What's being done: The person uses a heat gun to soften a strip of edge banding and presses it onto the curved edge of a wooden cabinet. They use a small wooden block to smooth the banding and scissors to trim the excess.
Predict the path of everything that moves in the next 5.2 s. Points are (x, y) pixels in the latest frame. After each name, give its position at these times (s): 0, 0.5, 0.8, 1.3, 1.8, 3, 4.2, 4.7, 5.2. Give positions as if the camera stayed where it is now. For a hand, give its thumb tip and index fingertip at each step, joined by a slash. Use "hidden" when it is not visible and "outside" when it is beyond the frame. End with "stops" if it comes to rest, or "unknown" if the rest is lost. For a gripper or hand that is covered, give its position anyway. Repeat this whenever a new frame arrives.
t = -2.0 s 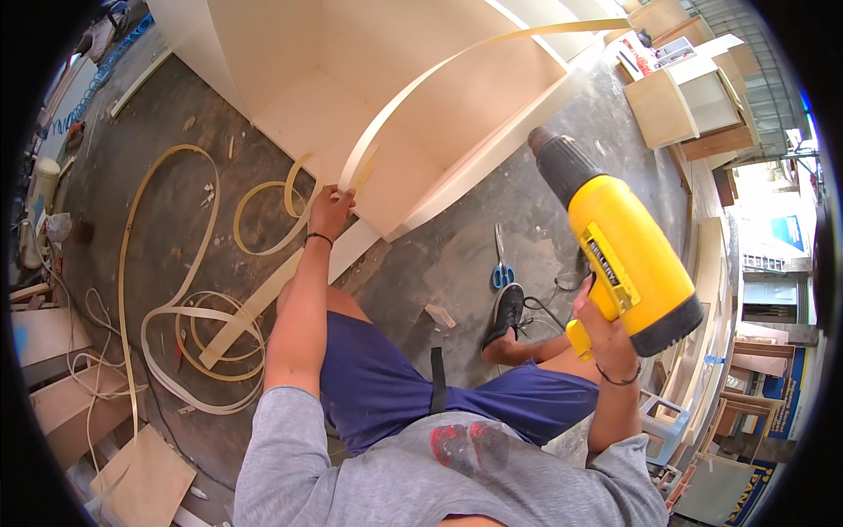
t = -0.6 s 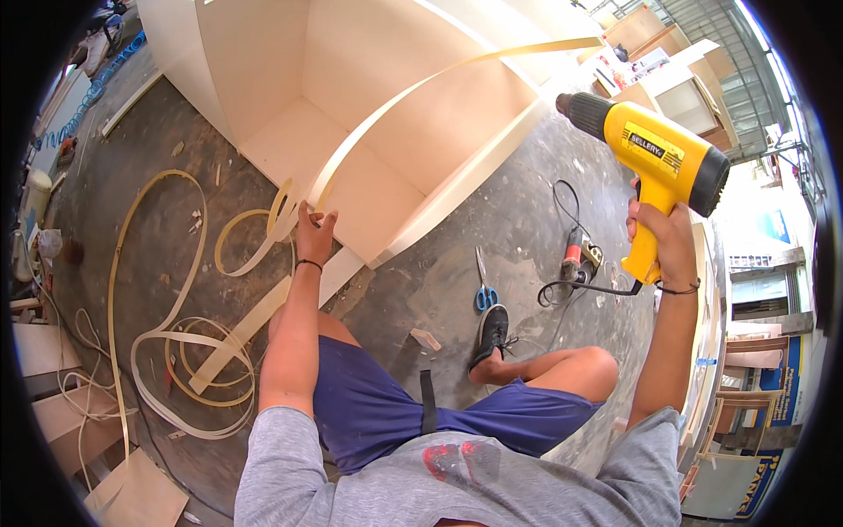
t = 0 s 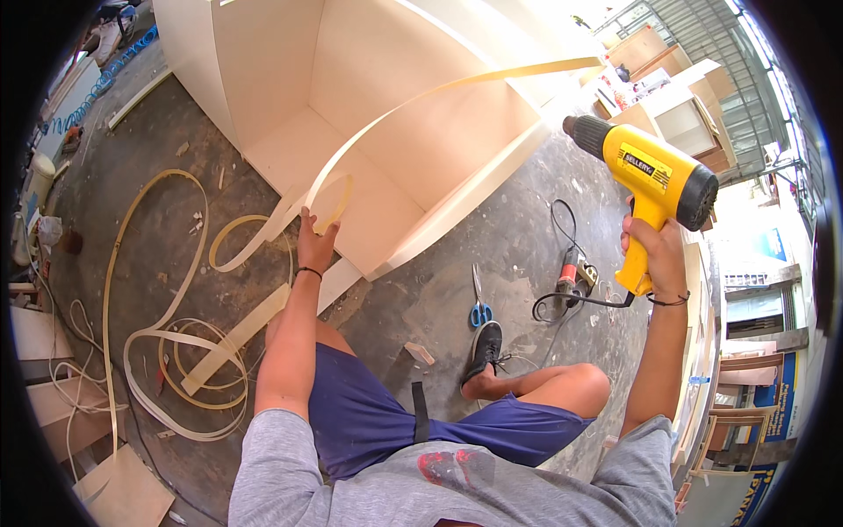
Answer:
yellow heat gun: (651, 171) (645, 184) (637, 203) (601, 266) (543, 315) (413, 336) (373, 321) stops
long cream edge banding strip: (324, 171) (325, 175) (325, 175) (322, 179) (322, 183) (318, 189) stops
right hand: (630, 222)/(630, 205) (629, 240)/(628, 218) (619, 264)/(619, 237) (578, 329)/(582, 312) (528, 383)/(528, 357) (446, 370)/(446, 341) (406, 331)/(402, 318) stops

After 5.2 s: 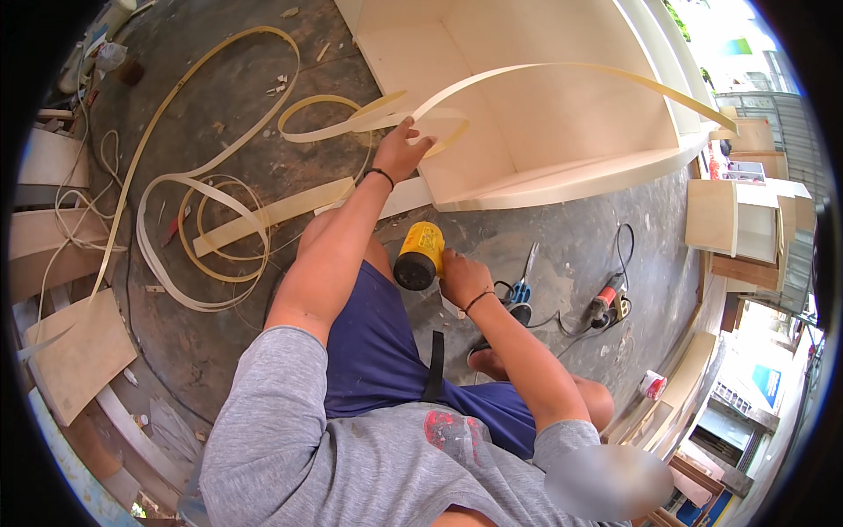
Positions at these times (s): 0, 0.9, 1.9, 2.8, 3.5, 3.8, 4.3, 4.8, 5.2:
yellow heat gun: (420, 252) (426, 250) (486, 284) (580, 317) (681, 302) (712, 280) (736, 262) stops
long cream edge banding strip: (432, 101) (435, 101) (442, 100) (457, 114) (472, 114) (474, 116) (487, 125) stops
left hand: (431, 141)/(406, 120) (432, 141)/(408, 121) (450, 177)/(416, 118) (479, 205)/(457, 125) (478, 213)/(472, 142) (481, 212)/(473, 143) (485, 213)/(482, 159) (480, 210)/(472, 176) (477, 198)/(469, 172)
right hand: (449, 276)/(453, 261) (455, 274)/(457, 262) (501, 328)/(510, 300) (545, 364)/(568, 334) (635, 343)/(644, 332) (677, 318)/(686, 299) (701, 299)/(705, 282) (709, 289)/(713, 276) (706, 296)/(711, 280)

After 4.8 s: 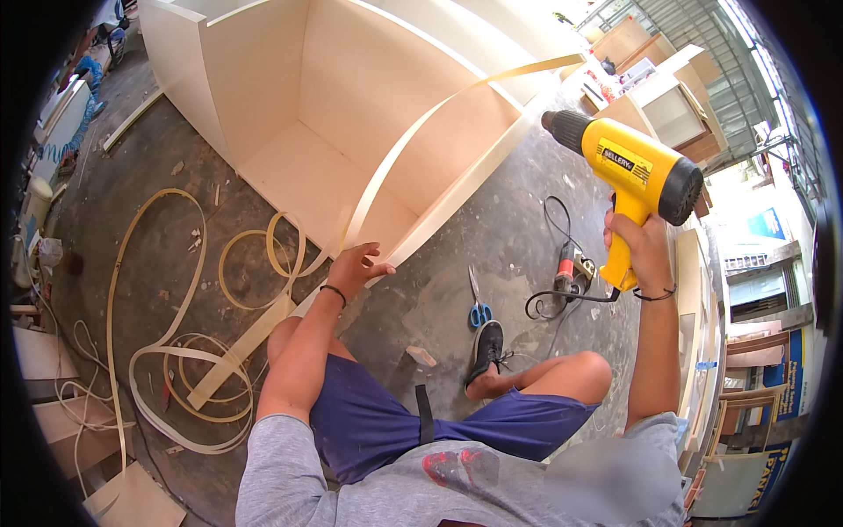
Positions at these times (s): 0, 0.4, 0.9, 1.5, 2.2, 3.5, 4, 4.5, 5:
yellow heat gun: (628, 162) (627, 169) (615, 198) (577, 264) (488, 323) (370, 327) stops
long cream edge banding strip: (365, 202) (360, 201) (352, 197) (351, 196) (359, 212) (347, 200) (345, 201) stops
left hand: (393, 272)/(375, 246) (384, 263)/(371, 244) (352, 229)/(360, 239) (336, 226)/(355, 248) (337, 230)/(353, 256) (331, 226)/(344, 246) (328, 227)/(342, 247) stops
right hand: (611, 218)/(612, 203) (612, 226)/(612, 208) (600, 258)/(600, 234) (562, 325)/(563, 310) (493, 378)/(485, 342) (401, 340)/(401, 326) stops

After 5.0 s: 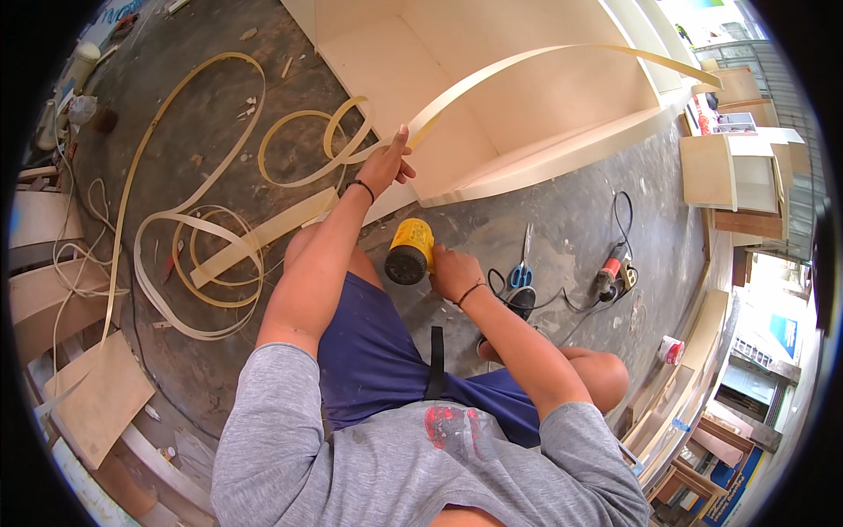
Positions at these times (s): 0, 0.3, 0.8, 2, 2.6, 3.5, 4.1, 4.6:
yellow heat gun: (411, 248) (413, 248) (430, 266) (670, 274) (735, 226) (750, 227) (755, 205) (727, 250)
long cream edge banding strip: (431, 109) (430, 109) (448, 97) (461, 111) (482, 127) (482, 120) (478, 117) (466, 124)
left hand: (404, 127)/(408, 156) (405, 128)/(409, 155) (406, 129)/(411, 154) (446, 185)/(431, 158) (461, 205)/(456, 184) (469, 197)/(459, 181) (459, 193)/(453, 184) (446, 189)/(437, 176)
right hand: (440, 272)/(443, 258) (441, 273)/(445, 258) (455, 297)/(466, 278) (635, 324)/(650, 302) (700, 269)/(702, 251) (720, 262)/(720, 245) (733, 246)/(730, 232) (700, 305)/(701, 274)

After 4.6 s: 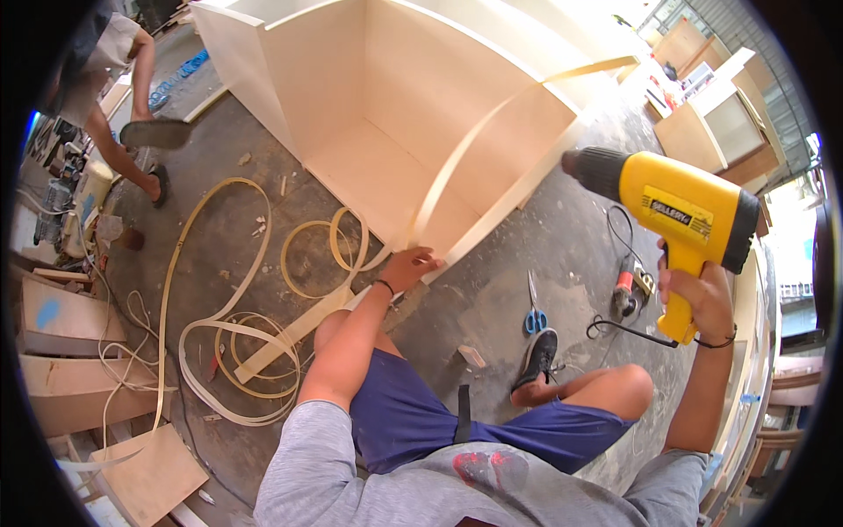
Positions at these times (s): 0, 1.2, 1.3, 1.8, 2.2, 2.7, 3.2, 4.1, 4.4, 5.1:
yellow heat gun: (676, 211) (431, 326) (431, 328) (427, 326) (485, 322) (566, 281) (560, 262) (578, 253) stops
long cream edge banding strip: (429, 204) (404, 199) (402, 199) (399, 198) (405, 203) (407, 212) stops
small wooden block: (472, 356) (472, 356) (472, 356) (472, 356) (472, 356) (472, 356) (470, 362) (427, 310) (417, 285) (420, 290)
left hand: (437, 262)/(428, 253) (394, 251)/(399, 240) (393, 256)/(399, 242) (399, 250)/(393, 239) (405, 257)/(399, 249) (412, 289)/(408, 293) (469, 356)/(446, 368) (401, 307)/(411, 306) (405, 286)/(417, 288) (413, 282)/(408, 284)
right hand: (667, 276)/(663, 247) (457, 341)/(458, 324) (460, 343)/(459, 327) (458, 343)/(457, 328) (517, 333)/(510, 315) (585, 292)/(581, 278) (576, 278)/(575, 268) (592, 87)/(578, 83) (606, 83)/(587, 81) (597, 83)/(582, 82)

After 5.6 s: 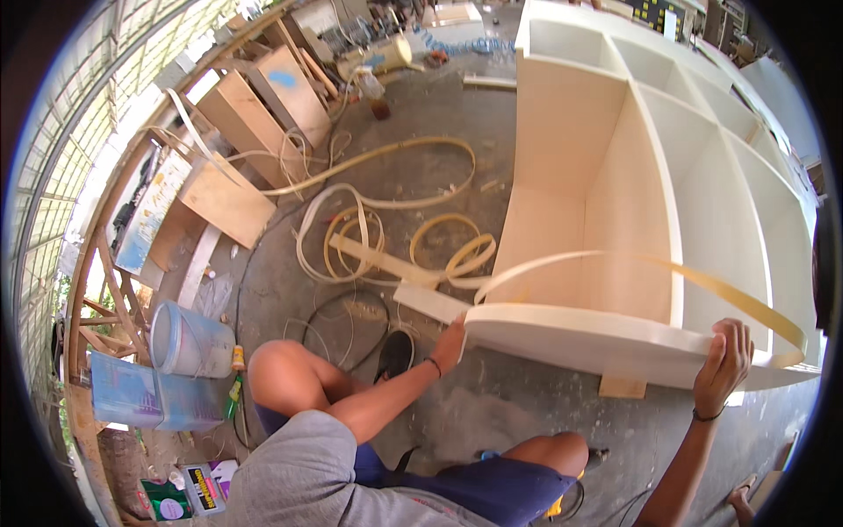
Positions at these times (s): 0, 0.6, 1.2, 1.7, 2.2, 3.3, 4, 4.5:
small wooden block: (462, 329) (466, 313) (469, 311) (473, 305) (490, 307) (502, 313) (529, 308) (491, 306)
left hand: (465, 320)/(472, 318) (456, 313)/(471, 308) (455, 313)/(468, 304) (446, 313)/(459, 290) (459, 315)/(472, 289) (464, 320)/(468, 290) (510, 334)/(493, 283) (458, 315)/(468, 295)
right hand: (723, 333)/(719, 333) (725, 336)/(722, 336) (732, 337)/(726, 340) (733, 336)/(729, 336) (732, 338)/(731, 329) (731, 338)/(733, 326) (735, 342)/(736, 331) (737, 347)/(739, 338)

